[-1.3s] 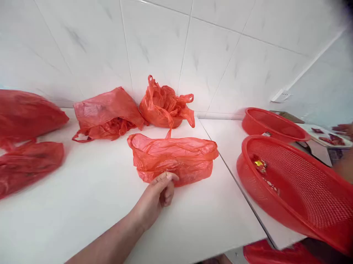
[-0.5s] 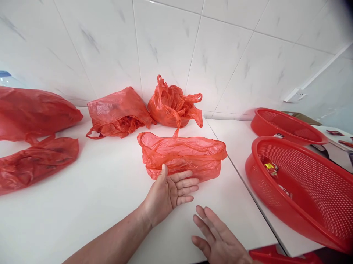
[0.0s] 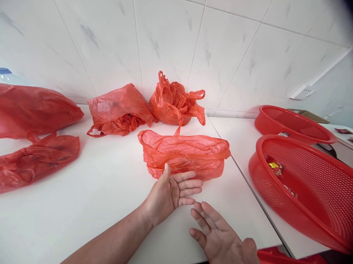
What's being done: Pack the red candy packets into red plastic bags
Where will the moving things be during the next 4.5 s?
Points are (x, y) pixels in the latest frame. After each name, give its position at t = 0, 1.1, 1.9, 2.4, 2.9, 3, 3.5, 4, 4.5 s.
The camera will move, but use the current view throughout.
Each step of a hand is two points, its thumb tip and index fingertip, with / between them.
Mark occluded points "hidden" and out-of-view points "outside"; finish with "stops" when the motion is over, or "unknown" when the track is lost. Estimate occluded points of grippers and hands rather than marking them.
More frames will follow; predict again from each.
red plastic bag: (185, 155) (185, 155) (188, 139) (179, 142) (186, 166) (186, 169) (182, 178) (181, 176) (178, 179)
left hand: (168, 162)/(196, 174) (144, 141)/(127, 132) (146, 132)/(156, 129) (173, 162)/(171, 141) unknown
right hand: (254, 236)/(206, 206) (239, 162)/(237, 158) (247, 129)/(237, 124) (196, 147)/(193, 133) (212, 143)/(202, 141) (210, 145)/(201, 140) (203, 153)/(203, 149) (214, 143)/(211, 150) (184, 154)/(176, 145)

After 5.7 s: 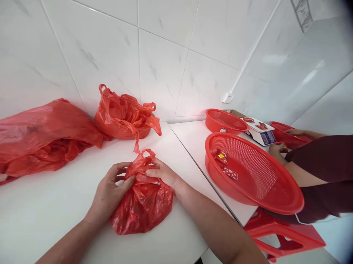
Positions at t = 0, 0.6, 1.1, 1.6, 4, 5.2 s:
red plastic bag: (142, 199) (145, 197) (145, 200) (147, 200) outside outside
left hand: (135, 174)/(132, 166) (131, 168)/(136, 164) (137, 169)/(146, 165) (127, 181)/(142, 168) unknown
right hand: (146, 173)/(141, 161) (150, 166)/(149, 173) (147, 173)/(142, 171) (155, 162)/(147, 169) (148, 211)/(141, 203) (115, 112)/(120, 110)

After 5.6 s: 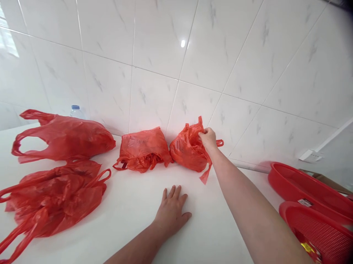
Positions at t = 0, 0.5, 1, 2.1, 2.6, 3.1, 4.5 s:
red plastic bag: (199, 138) (219, 172) (195, 198) (196, 203) (190, 225) (197, 219) (195, 227)
left hand: (189, 215)/(187, 198) (189, 201)/(179, 176) (179, 204)/(185, 202) (188, 221)/(194, 224) (175, 216)/(176, 219) (175, 231)/(177, 228) (175, 227)/(187, 207)
right hand: (201, 128)/(204, 131) (219, 190)/(216, 193) (203, 212)/(201, 215) (196, 216)/(187, 212) (208, 216)/(203, 220) (217, 207)/(214, 205) (206, 246)/(198, 210)

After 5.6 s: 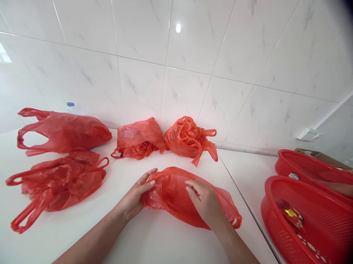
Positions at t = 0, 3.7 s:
red plastic bag: (185, 197) (183, 187)
red and gold candy packets: (292, 214) (225, 193)
left hand: (157, 181)/(157, 170) (151, 177)/(160, 178)
right hand: (189, 188)/(183, 183) (222, 194)/(217, 190)

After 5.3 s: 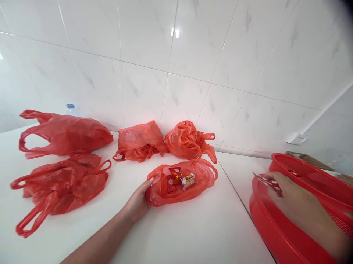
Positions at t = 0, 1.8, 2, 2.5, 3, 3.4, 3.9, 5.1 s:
red plastic bag: (181, 183) (185, 181) (185, 184) (182, 190) (185, 195) (184, 192) (187, 194) (187, 198)
left hand: (156, 180)/(162, 177) (177, 188)/(172, 169) (168, 172)/(168, 172) (172, 180)/(172, 176) (171, 177)/(174, 178) (168, 176)/(167, 174) (165, 173)/(171, 174) (154, 162)/(151, 157)

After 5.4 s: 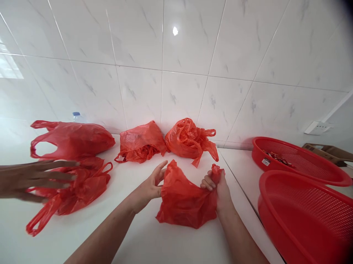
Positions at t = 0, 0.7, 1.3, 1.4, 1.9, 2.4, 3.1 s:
red plastic bag: (188, 199) (189, 199) (188, 204) (187, 205) (186, 208) (187, 199) (185, 209)
left hand: (170, 189)/(172, 168) (179, 175)/(182, 175) (177, 177)/(175, 183) (175, 176)/(176, 182) (179, 178)/(174, 187) unknown
right hand: (222, 168)/(211, 175) (206, 173)/(206, 186) (214, 169)/(201, 177) (206, 171)/(198, 181) (187, 183)/(189, 192) (199, 176)/(198, 176) (183, 185)/(178, 178)

